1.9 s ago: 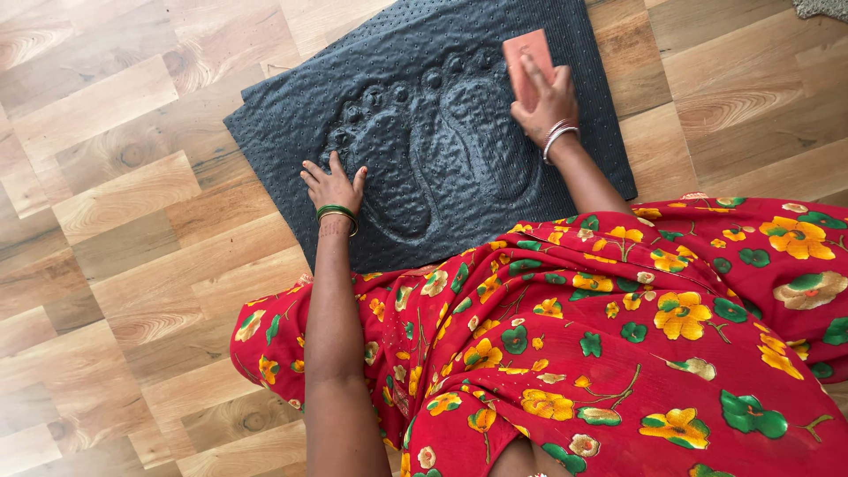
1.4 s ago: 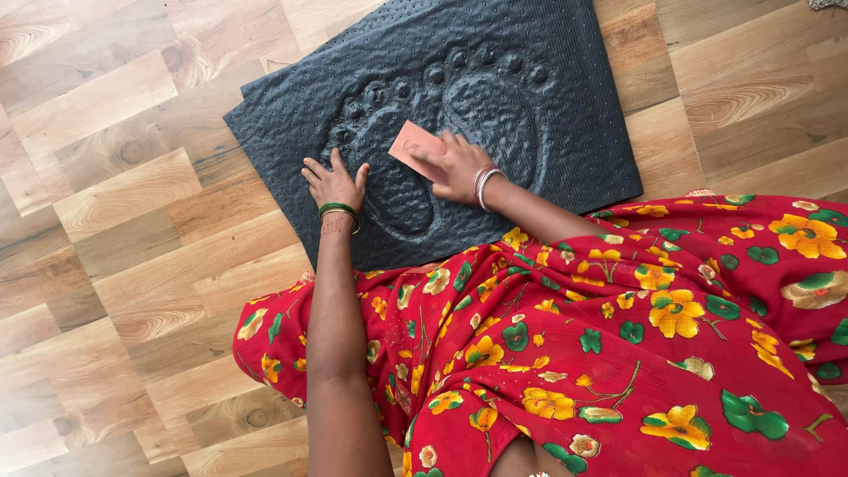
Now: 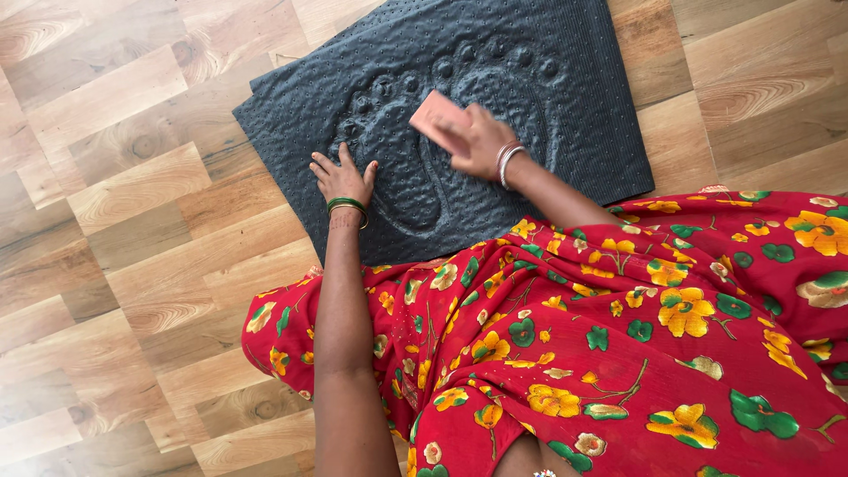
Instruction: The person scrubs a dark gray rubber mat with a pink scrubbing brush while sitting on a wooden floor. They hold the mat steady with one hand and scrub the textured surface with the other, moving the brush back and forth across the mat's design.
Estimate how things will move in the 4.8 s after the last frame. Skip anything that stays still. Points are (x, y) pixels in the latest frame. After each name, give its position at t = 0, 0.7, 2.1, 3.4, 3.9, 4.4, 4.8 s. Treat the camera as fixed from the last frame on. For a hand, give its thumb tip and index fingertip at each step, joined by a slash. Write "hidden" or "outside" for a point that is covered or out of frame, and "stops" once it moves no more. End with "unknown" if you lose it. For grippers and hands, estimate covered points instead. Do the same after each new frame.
pink scrubbing brush: (448, 127) (437, 145) (403, 237) (407, 204) (458, 122) (415, 162) (424, 157)
left hand: (375, 163)/(339, 143) (374, 163)/(338, 142) (368, 151)/(340, 140) (369, 153)/(339, 141) (378, 156)/(349, 140) (441, 171)/(406, 138) (443, 189)/(417, 136)
right hand: (455, 162)/(434, 122) (451, 178)/(432, 145) (425, 262)/(389, 242) (426, 231)/(394, 207) (449, 158)/(444, 110) (434, 172)/(431, 134) (456, 152)/(449, 123)

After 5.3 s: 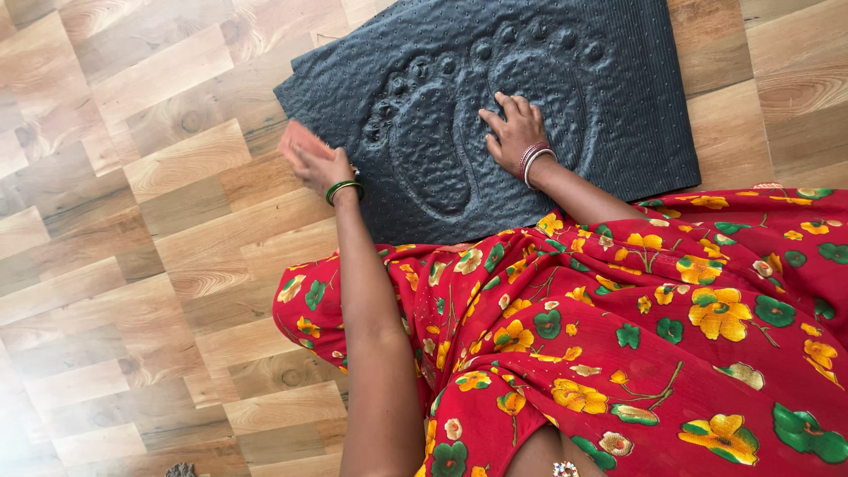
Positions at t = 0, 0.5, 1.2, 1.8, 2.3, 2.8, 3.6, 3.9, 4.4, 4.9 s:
pink scrubbing brush: (309, 151) (460, 130) (346, 125) (349, 112) (413, 110) (325, 106) (368, 89) (392, 88) (386, 79) (380, 86)
left hand: (338, 153)/(290, 138) (468, 164)/(461, 113) (376, 145)/(325, 117) (372, 127)/(332, 106) (437, 142)/(393, 102) (359, 131)/(310, 116) (379, 118)/(339, 96) (406, 128)/(363, 104) (392, 122)/(357, 90) (401, 124)/(370, 102)

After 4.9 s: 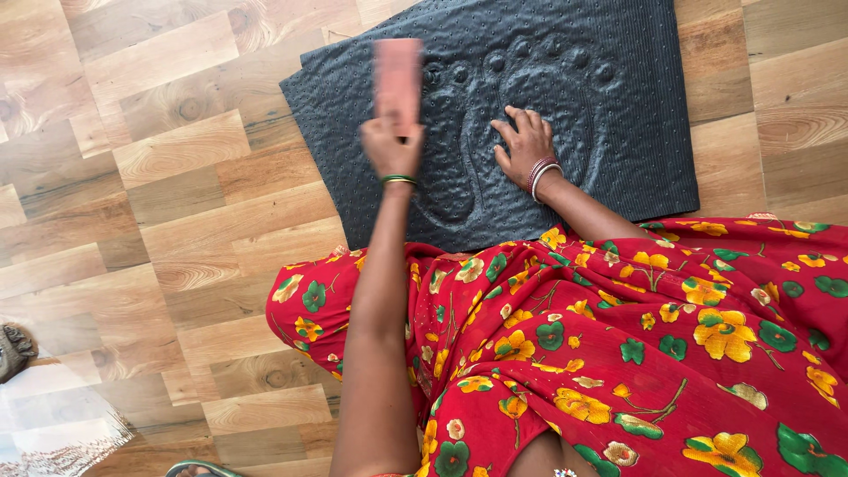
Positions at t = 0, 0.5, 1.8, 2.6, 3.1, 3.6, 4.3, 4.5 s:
pink scrubbing brush: (398, 86) (405, 80) (334, 92) (454, 89) (366, 87) (469, 93) (393, 85) (457, 96)
left hand: (415, 125)/(386, 101) (410, 126)/(386, 95) (367, 125)/(321, 113) (447, 140)/(432, 91) (400, 125)/(349, 100) (461, 144)/(450, 92) (418, 128)/(376, 92) (459, 148)/(435, 96)

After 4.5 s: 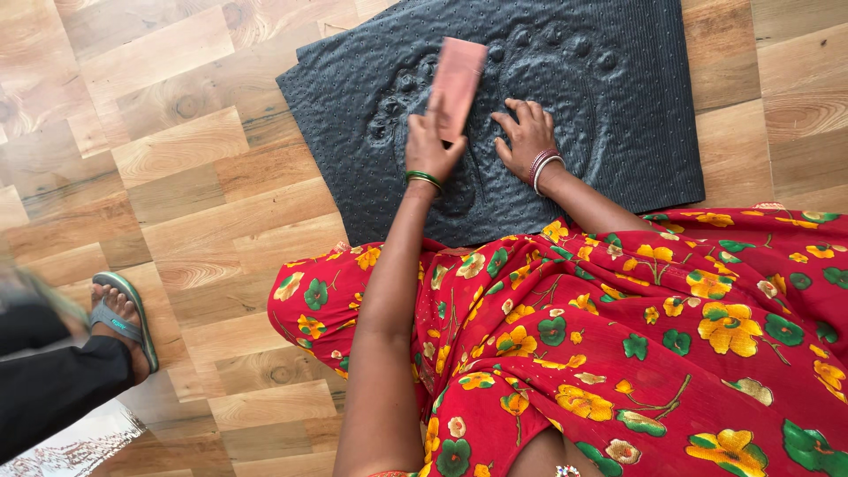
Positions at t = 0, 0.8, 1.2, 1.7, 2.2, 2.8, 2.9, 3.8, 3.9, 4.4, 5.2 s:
pink scrubbing brush: (456, 89) (375, 82) (478, 100) (356, 87) (471, 95) (391, 84) (432, 90) (392, 81) (436, 86) (386, 79) (462, 95)
left hand: (459, 141)/(434, 89) (408, 120)/(356, 93) (476, 155)/(459, 95) (388, 124)/(334, 97) (471, 152)/(449, 92) (422, 125)/(370, 89) (450, 136)/(409, 87) (418, 123)/(373, 86) (450, 132)/(414, 85) (396, 119)/(358, 84) (466, 147)/(437, 93)

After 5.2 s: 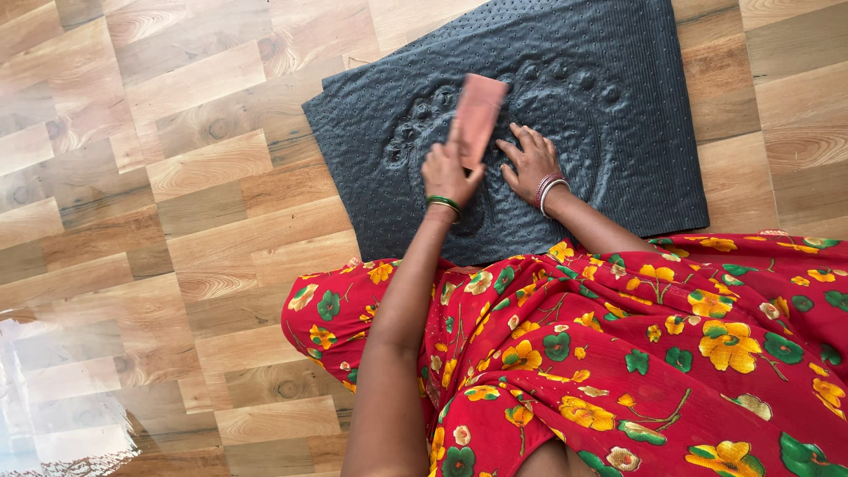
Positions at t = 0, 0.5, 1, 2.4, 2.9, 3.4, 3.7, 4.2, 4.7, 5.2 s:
pink scrubbing brush: (476, 121) (396, 107) (451, 116) (399, 110) (428, 111) (459, 119) (460, 118) (399, 108) (397, 110) (414, 106)
left hand: (478, 169)/(452, 118) (413, 146)/(370, 120) (465, 158)/(421, 126) (421, 149)/(376, 133) (441, 155)/(400, 129) (458, 167)/(425, 130) (459, 163)/(422, 124) (400, 146)/(371, 131) (416, 145)/(386, 134) (423, 144)/(383, 117)

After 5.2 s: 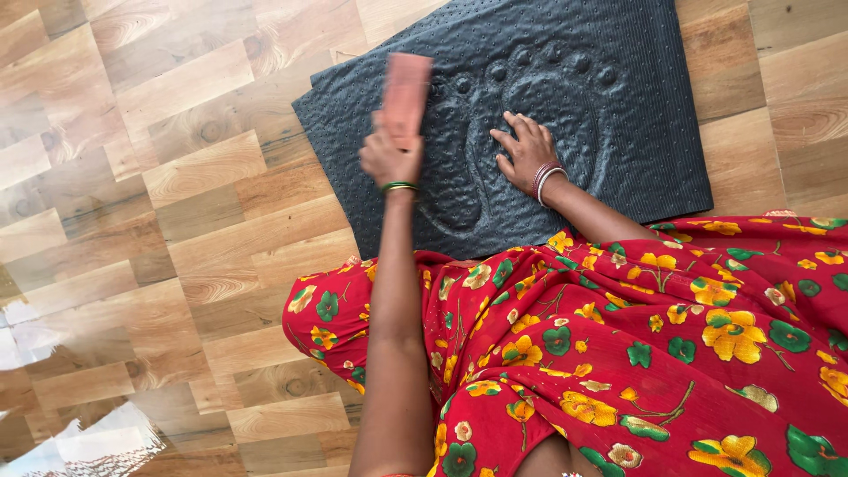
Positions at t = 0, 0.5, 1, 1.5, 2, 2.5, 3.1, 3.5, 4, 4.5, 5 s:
pink scrubbing brush: (404, 99) (344, 113) (394, 100) (365, 105) (431, 99) (381, 101) (455, 103) (405, 99) (421, 102) (443, 105) (401, 100)
left hand: (415, 137)/(374, 112) (381, 136)/(330, 135) (414, 134)/(366, 112) (398, 136)/(346, 124) (442, 142)/(399, 107) (412, 134)/(360, 121) (460, 148)/(423, 109) (426, 138)/(380, 115) (440, 143)/(394, 115) (456, 149)/(414, 113) (415, 139)/(375, 113)

